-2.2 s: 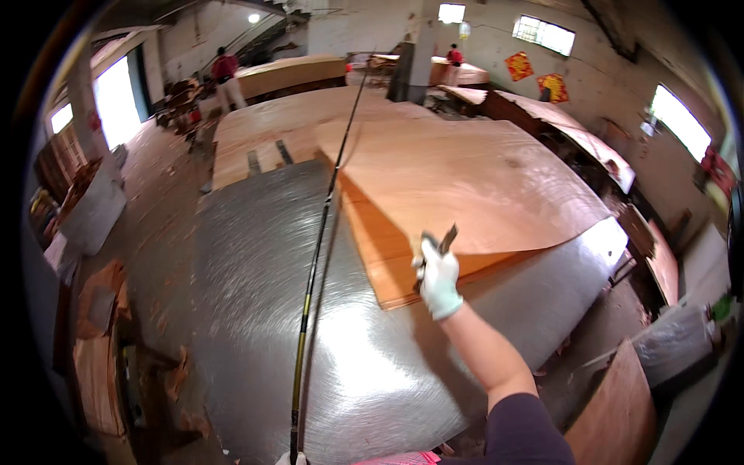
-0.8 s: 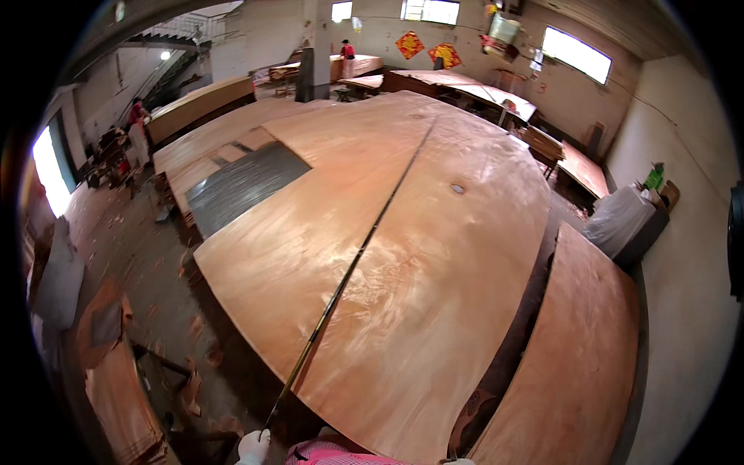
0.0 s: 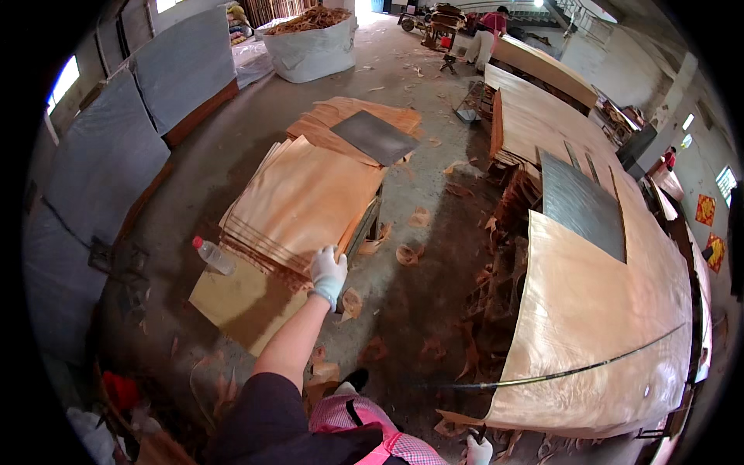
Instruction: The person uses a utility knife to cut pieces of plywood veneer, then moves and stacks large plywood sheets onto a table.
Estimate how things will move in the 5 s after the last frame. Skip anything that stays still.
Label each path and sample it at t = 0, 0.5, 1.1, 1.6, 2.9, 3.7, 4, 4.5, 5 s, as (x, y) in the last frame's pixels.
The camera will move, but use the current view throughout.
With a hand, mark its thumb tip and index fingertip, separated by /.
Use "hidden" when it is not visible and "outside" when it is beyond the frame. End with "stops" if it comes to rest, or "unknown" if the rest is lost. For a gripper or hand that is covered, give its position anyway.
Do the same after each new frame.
utility knife: (481, 436) (474, 441) (467, 447) outside (616, 453) (644, 394) (639, 394) (627, 402) (649, 381)
small veneer sheet: (305, 200) (302, 200) (371, 216) (577, 262) (654, 361) (657, 375) stops
left hand: (346, 256)/(338, 249) (344, 226)/(338, 222) (389, 202)/(389, 184) (602, 248)/(611, 227) (626, 382)/(626, 381) (625, 404)/(626, 399) (628, 397)/(627, 391) (622, 398)/(621, 389) (628, 396)/(622, 390)
right hand: (471, 438)/(470, 432) (460, 434)/(454, 435) (460, 447)/(458, 443) outside (613, 453)/(611, 453) (642, 395)/(640, 397) (641, 397)/(637, 393) (629, 407)/(628, 395) (655, 375)/(648, 382)

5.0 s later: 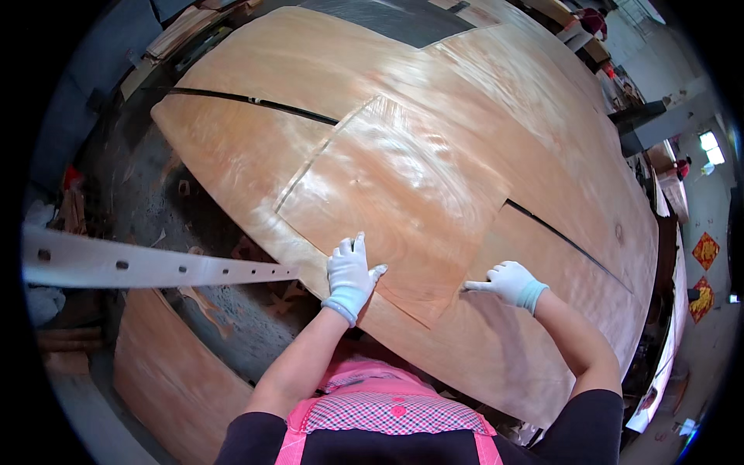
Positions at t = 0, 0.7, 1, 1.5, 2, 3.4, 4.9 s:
utility knife: (467, 287) (420, 243) (444, 295) (432, 274) (414, 281) (345, 231) (409, 278)
small veneer sheet: (393, 203) (393, 204) (391, 205) (394, 201) (392, 202) (294, 150) (294, 150)
long white perforated tape: (151, 267) (151, 267) (151, 267) (151, 267) (151, 267) outside (132, 227)
left hand: (383, 270)/(355, 233) (383, 271)/(387, 242) (378, 273)/(397, 250) (377, 269)/(397, 246) (329, 232)/(328, 248) (232, 216)/(230, 206) (367, 263)/(370, 269)
right hand: (490, 287)/(461, 287) (443, 253)/(418, 239) (447, 323)/(450, 287) (432, 282)/(431, 259) (421, 283)/(414, 272) (292, 217)/(303, 202) (392, 280)/(387, 263)

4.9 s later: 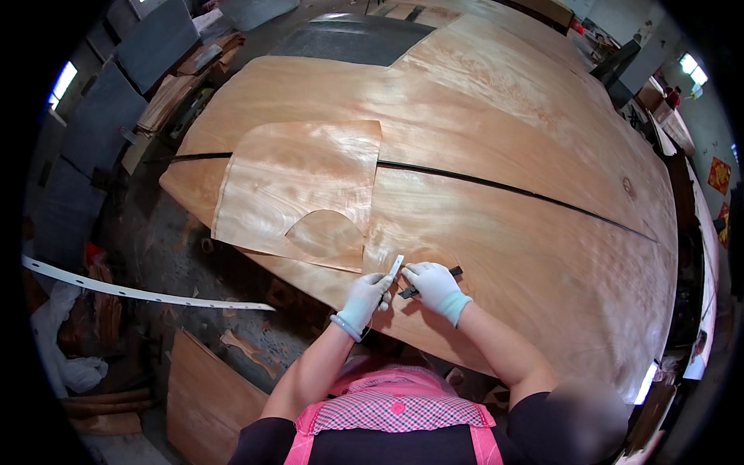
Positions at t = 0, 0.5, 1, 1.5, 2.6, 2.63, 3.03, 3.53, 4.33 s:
utility knife: (430, 282) (429, 285) (432, 325) (476, 318) (464, 290) (463, 290) (447, 303) (409, 308) (174, 258)
small veneer sheet: (300, 192) (300, 192) (300, 192) (300, 192) (300, 192) (300, 192) (300, 192) (300, 192) (234, 216)
short white tape strip: (394, 270) (385, 285) (403, 284) (458, 292) (430, 271) (428, 271) (407, 294) hidden hidden
left hand: (387, 277)/(392, 282) (382, 300)/(383, 308) (397, 295)/(400, 299) (455, 299)/(455, 307) (432, 277)/(420, 285) (431, 280)/(417, 287) (407, 295)/(403, 308) (336, 333)/(337, 348) (214, 282)/(220, 274)
right hand: (414, 287)/(406, 273) (411, 289)/(392, 275) (435, 325)/(421, 312) (475, 322)/(465, 293) (454, 288)/(438, 262) (454, 289)/(436, 264) (438, 306)/(420, 283) (415, 314)/(403, 287) (174, 263)/(170, 254)

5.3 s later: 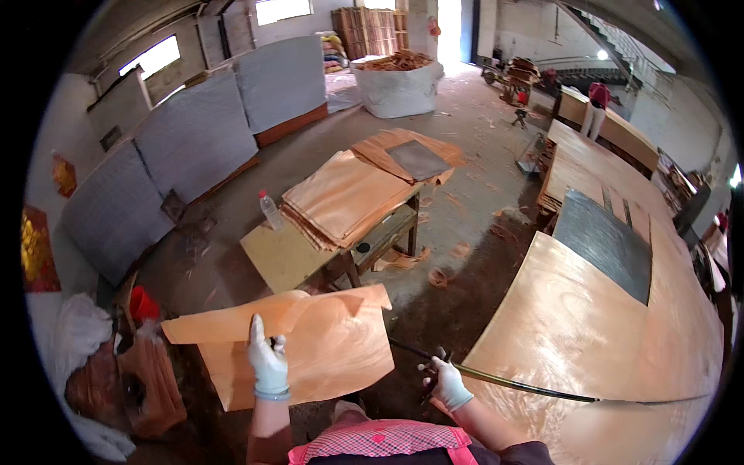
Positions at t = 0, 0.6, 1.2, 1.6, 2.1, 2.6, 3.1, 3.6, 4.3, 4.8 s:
long black rod: (546, 392) (559, 392) (576, 376) (570, 368) (618, 400) (470, 349) (448, 389) (305, 463) outside outside
utility knife: (435, 374) (453, 337) (495, 281) (548, 271) (539, 383) (427, 414) (468, 359) outside outside outside
large veneer sheet: (604, 366) (604, 366) (604, 366) (609, 374) (609, 413) (579, 443) (576, 449) outside outside hidden
small veneer sheet: (296, 346) (329, 215) (365, 193) (395, 172) hidden hidden hidden hidden hidden hidden
left hand: (256, 320)/(265, 324) (311, 182)/(316, 186) (374, 189)/(378, 196) (435, 269)/(435, 270) (470, 305)/(462, 309) (479, 319)/(470, 327) (431, 335)/(429, 329) (397, 403)/(392, 401) (401, 449)/outside outside
right hand: (434, 359)/(435, 354) (454, 329)/(459, 322) (490, 276)/(494, 273) (542, 249)/(551, 242) (564, 378)/(563, 383) (436, 425)/(434, 418) (485, 372)/(475, 363) outside unknown

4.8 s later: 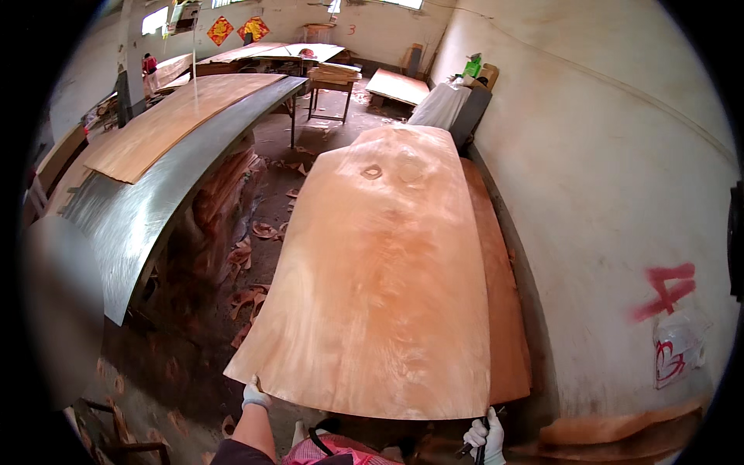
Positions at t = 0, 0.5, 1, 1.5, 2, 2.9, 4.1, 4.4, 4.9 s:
long black rod: (481, 451) hidden hidden hidden (494, 415) (495, 428) (508, 439) (503, 395) (488, 314)
utility knife: (467, 448) (493, 418) (509, 397) (499, 402) (490, 406) (494, 414) (490, 430) (543, 428) (506, 409)
large veneer sheet: (384, 262) (429, 282) (418, 275) (420, 289) (413, 294) (408, 326) (412, 296) (435, 298) (429, 273)
oval veneer patch: (410, 172) (460, 206) (438, 215) (437, 237) (436, 242) (425, 254) (435, 242) (438, 242) (449, 244)
left hand: (252, 374)/(259, 370) (294, 405)/(301, 395) (318, 386)/(321, 386) (330, 405)/(333, 401) (338, 402)/(338, 400) (343, 412)/(343, 417) (391, 412)/(381, 398) (391, 411)/(380, 397) (392, 420)/(384, 422)
right hand: (495, 407)/(488, 428) (528, 415)/(524, 430) (511, 384)/(509, 393) (501, 403)/(499, 409) (494, 390)/(491, 397) (497, 399)/(495, 404) (485, 424)/(485, 429) (541, 423)/(543, 429) (503, 401)/(497, 408)

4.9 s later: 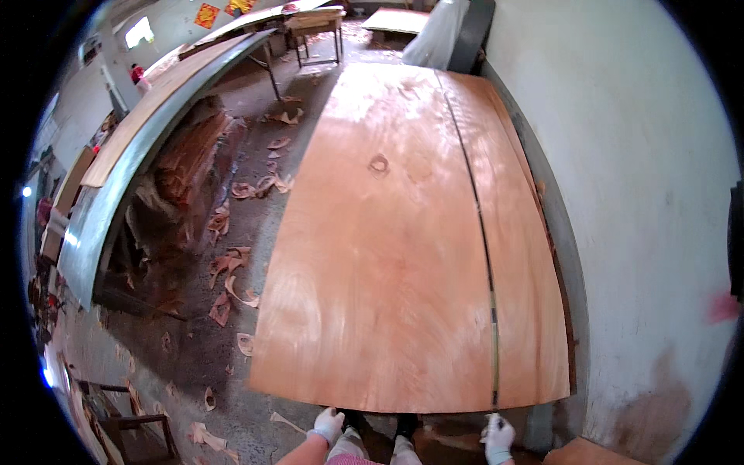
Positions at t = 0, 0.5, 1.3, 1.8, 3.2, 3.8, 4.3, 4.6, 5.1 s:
long black rod: (488, 273) (326, 268) (341, 338) (301, 362) (222, 311) (165, 284) (113, 182) (107, 180) (86, 214)
utility knife: (498, 425) (342, 430) (335, 402) hidden hidden hidden (116, 229) (109, 213) (111, 190)
ring-shaped veneer scrap: (379, 164) (379, 164) (379, 164) (323, 174) (227, 142) hidden hidden hidden hidden
left hand: (344, 415)/(340, 413) (310, 431)/(318, 441) outside outside (146, 424)/(154, 427) (111, 366)/(119, 372) (103, 332)/(110, 339) (106, 324)/(112, 331) (90, 291)/(94, 304)
right hand: (495, 414)/(486, 421) (327, 422)/(331, 424) (324, 390)/(329, 396) outside (232, 354)/(239, 360) (166, 350)/(167, 361) (110, 227)/(117, 231) (108, 215)/(110, 218) (110, 188)/(113, 178)

